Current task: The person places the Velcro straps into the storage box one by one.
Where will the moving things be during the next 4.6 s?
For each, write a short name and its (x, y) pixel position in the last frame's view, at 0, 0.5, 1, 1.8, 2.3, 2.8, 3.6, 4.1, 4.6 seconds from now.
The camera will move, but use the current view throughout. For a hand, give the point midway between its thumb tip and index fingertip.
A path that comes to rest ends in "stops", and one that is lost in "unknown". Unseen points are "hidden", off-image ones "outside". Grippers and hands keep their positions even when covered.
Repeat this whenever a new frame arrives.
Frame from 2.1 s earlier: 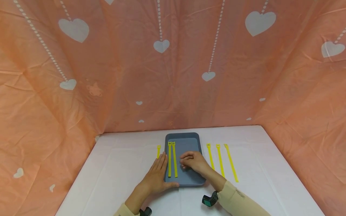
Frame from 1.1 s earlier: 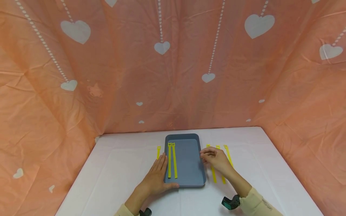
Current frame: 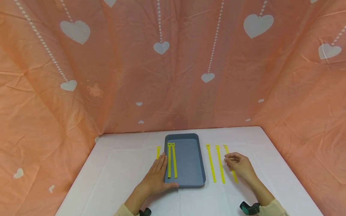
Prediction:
right hand: (223, 159) (230, 162) (230, 165) (229, 166) (230, 166) (230, 166) (232, 162) (232, 161) (229, 156)

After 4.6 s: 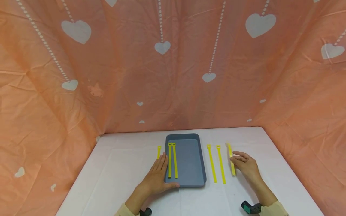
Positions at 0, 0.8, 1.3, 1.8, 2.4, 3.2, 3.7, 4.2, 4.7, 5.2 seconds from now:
yellow Velcro strap: (231, 159) (222, 152) (210, 151) (197, 154) (188, 155) (184, 157) (181, 159) stops
right hand: (230, 156) (220, 151) (208, 151) (195, 154) (186, 155) (181, 157) (179, 158) stops

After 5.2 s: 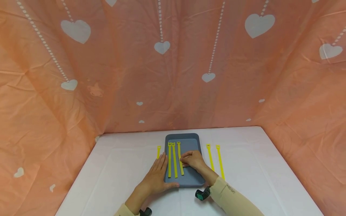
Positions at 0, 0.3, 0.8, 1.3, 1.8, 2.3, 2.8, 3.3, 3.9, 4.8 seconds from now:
right hand: (178, 159) (178, 159) (178, 159) (178, 160) (178, 160) (180, 160) (185, 157) (193, 157) (206, 157) (220, 161)

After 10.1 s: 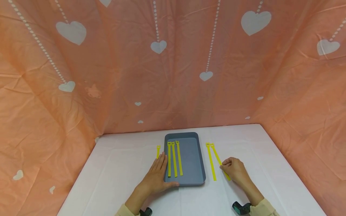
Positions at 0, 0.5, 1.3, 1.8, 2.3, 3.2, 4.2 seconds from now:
yellow Velcro strap: (220, 162) (220, 162) (220, 161) (222, 159) (220, 156) (209, 152) (194, 150)
right hand: (220, 167) (220, 166) (221, 166) (221, 164) (219, 161) (208, 152) (192, 153)

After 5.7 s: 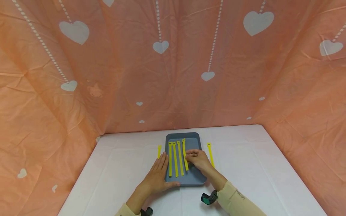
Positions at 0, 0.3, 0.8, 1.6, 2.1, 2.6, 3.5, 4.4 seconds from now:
right hand: (183, 156) (183, 156) (183, 158) (183, 159) (183, 159) (183, 159) (183, 157) (196, 156)

